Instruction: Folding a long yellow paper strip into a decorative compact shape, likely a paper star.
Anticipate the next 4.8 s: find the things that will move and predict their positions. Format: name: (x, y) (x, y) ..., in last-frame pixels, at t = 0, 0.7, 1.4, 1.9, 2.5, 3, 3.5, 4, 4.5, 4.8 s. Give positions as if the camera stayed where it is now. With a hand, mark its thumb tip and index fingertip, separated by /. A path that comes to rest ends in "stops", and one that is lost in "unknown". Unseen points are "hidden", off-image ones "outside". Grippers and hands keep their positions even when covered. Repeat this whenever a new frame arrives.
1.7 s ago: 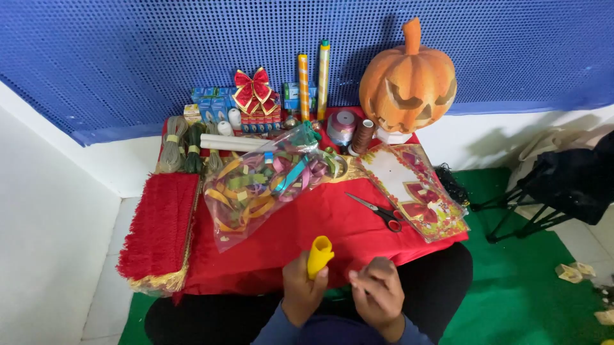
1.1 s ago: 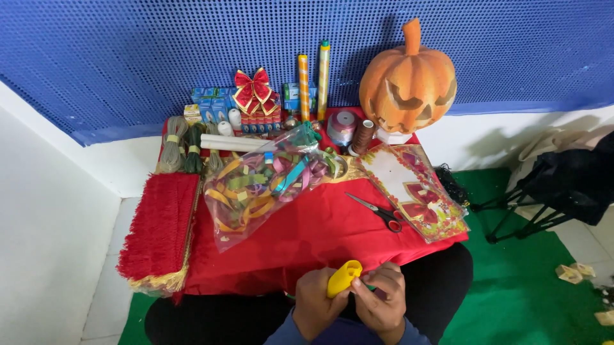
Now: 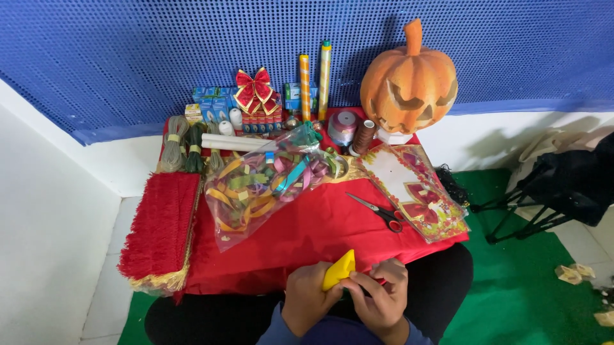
rolled yellow paper tube: (336, 273) (331, 271) (331, 279) (336, 288) (337, 278) (339, 277) (340, 278) (342, 282) (345, 288) (344, 297)
left hand: (345, 283)/(334, 271) (340, 281)/(326, 271) (341, 290)/(325, 284) (344, 297)/(340, 297) (340, 282)/(342, 275) (337, 279)/(341, 275) (338, 282)/(345, 276) (335, 284)/(343, 295) (338, 290)/(345, 297) (340, 293)/(352, 307)
right hand: (344, 283)/(355, 273) (341, 279)/(348, 264) (346, 279)/(346, 269) (353, 288)/(348, 281) (351, 279)/(351, 268) (353, 282)/(352, 266) (351, 285)/(362, 261) (350, 287)/(359, 274) (363, 291)/(353, 265) (364, 295)/(354, 288)

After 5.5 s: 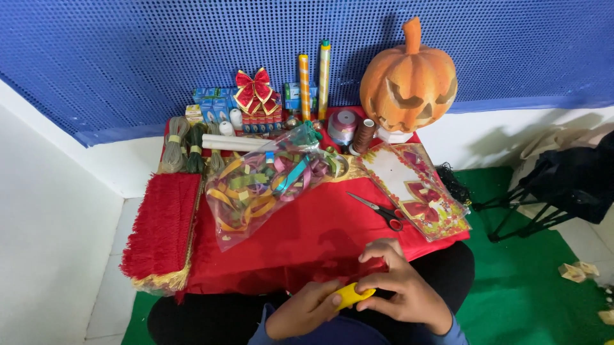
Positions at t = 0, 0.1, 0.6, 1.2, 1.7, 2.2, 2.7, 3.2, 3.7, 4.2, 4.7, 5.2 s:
rolled yellow paper tube: (346, 295) (346, 294) (347, 305) (354, 312) (349, 306) (343, 298) (345, 297) (344, 291) (346, 288) (348, 292) (345, 293) (326, 284)
left hand: (342, 295)/(342, 307) (343, 294)/(356, 282) (350, 309)/(352, 300) (357, 315)/(355, 311) (352, 309)/(353, 302) (345, 303)/(346, 298) (347, 301)/(356, 289) (342, 292)/(348, 293) (341, 291)/(346, 297) (344, 294)/(345, 302) (343, 297)/(344, 296) (336, 293)/(328, 273)
right hand: (358, 309)/(358, 291) (360, 307)/(357, 290) (375, 329)/(364, 308) (390, 337)/(370, 319) (376, 329)/(367, 311) (372, 311)/(359, 293) (368, 309)/(362, 295) (364, 298)/(362, 277) (358, 292)/(366, 283) (366, 298)/(360, 272) (361, 299)/(359, 285) (361, 307)/(346, 287)

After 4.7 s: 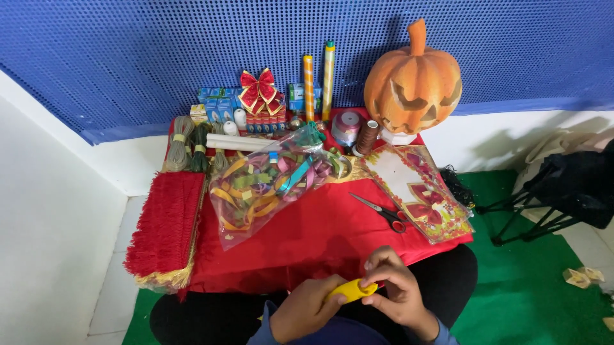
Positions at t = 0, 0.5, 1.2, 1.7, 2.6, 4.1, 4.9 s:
rolled yellow paper tube: (348, 291) (329, 283) (338, 293) (342, 293) (336, 289) (336, 286) (300, 269)
left hand: (346, 295)/(346, 295) (339, 292)/(331, 272) (343, 300)/(343, 287) (343, 295)/(347, 293) (337, 290)/(338, 297) (343, 289)/(346, 283) (253, 236)/(272, 236)
right hand: (364, 298)/(362, 284) (364, 306)/(349, 286) (370, 303)/(362, 291) (363, 295)/(357, 287) (349, 296)/(351, 281) (360, 292)/(356, 283) (398, 253)/(406, 229)

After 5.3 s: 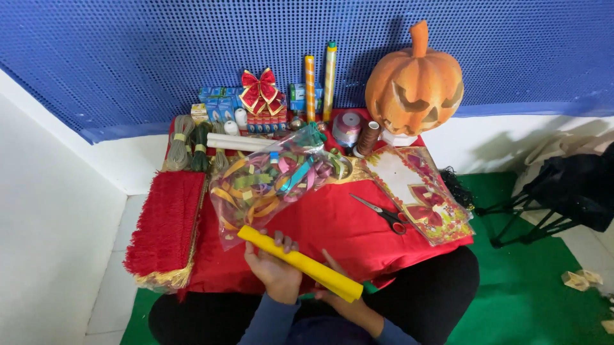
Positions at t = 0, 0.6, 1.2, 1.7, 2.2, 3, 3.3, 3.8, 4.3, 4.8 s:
rolled yellow paper tube: (301, 263) (368, 266) (349, 270) (351, 271) (345, 265) (337, 274) (340, 284) (338, 273) stops
left hand: (249, 242)/(266, 237) (291, 254)/(307, 245) (343, 281)/(352, 288) (358, 280)/(363, 269) (347, 269)/(343, 273) (350, 283)/(335, 273) (354, 298)/(340, 281) (352, 284)/(338, 272) (353, 290)/(340, 274) (352, 289)/(341, 275)
right hand: (315, 293)/(325, 252) (387, 245)/(386, 255) (370, 252)/(362, 243) (356, 264)/(353, 265) (355, 276)/(354, 272) (357, 287)/(350, 275) (354, 310)/(348, 286) (357, 291)/(351, 273) (354, 304)/(343, 279) (364, 297)/(352, 282)

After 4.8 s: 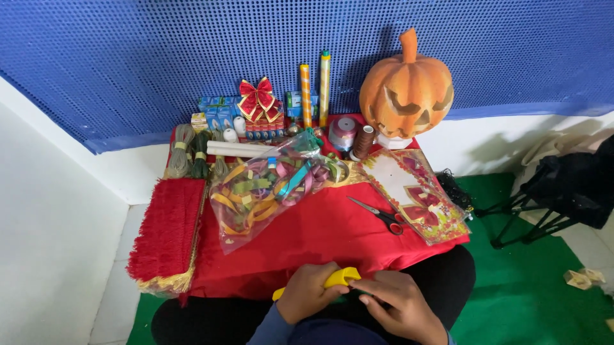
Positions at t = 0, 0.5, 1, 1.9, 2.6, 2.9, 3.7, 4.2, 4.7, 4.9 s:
rolled yellow paper tube: (335, 279) (331, 274) (336, 282) (338, 281) (342, 263) (340, 263) (350, 252) (349, 253) (346, 261) (345, 265)
left hand: (350, 289)/(340, 276) (348, 286)/(327, 271) (353, 292)/(334, 281) (349, 286)/(342, 278) (348, 265)/(350, 257) (352, 261)/(349, 250) (343, 245)/(351, 252) (343, 239)/(342, 256) (344, 243)/(344, 259) (348, 247)/(334, 266)
right hand: (360, 296)/(348, 282) (351, 296)/(345, 277) (351, 297)/(342, 288) (355, 289)/(346, 277) (356, 268)/(351, 263) (360, 267)/(357, 260) (372, 265)/(374, 245) (357, 260)/(359, 240) (359, 266)/(349, 249) (357, 271)/(348, 259)

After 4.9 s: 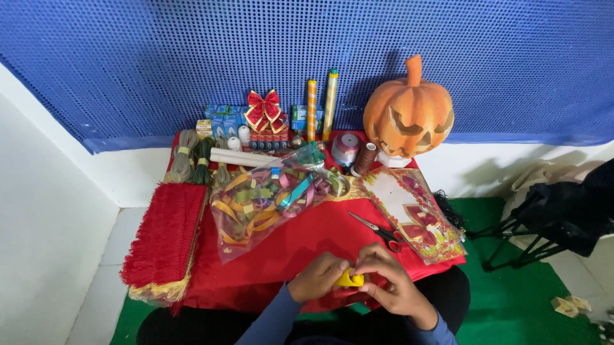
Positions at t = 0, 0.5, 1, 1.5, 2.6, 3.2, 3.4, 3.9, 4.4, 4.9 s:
rolled yellow paper tube: (346, 279) (347, 281) (347, 277) (337, 278) (344, 261) (346, 262) (348, 262) (346, 258) (347, 264) (343, 256)
left hand: (349, 261)/(334, 280) (350, 264)/(337, 282) (347, 270)/(336, 282) (350, 286)/(343, 285) (357, 265)/(344, 249) (354, 268)/(350, 252) (361, 271)/(351, 253) (359, 270)/(345, 252) (358, 269)/(352, 259) (354, 261)/(341, 246)
right hand: (361, 285)/(351, 273) (359, 285)/(355, 281) (357, 281)/(352, 277) (351, 277)/(347, 272) (367, 285)/(358, 270) (358, 289)/(354, 269) (358, 285)/(355, 271) (353, 276)/(352, 271) (377, 284)/(366, 265) (364, 252)/(354, 244)

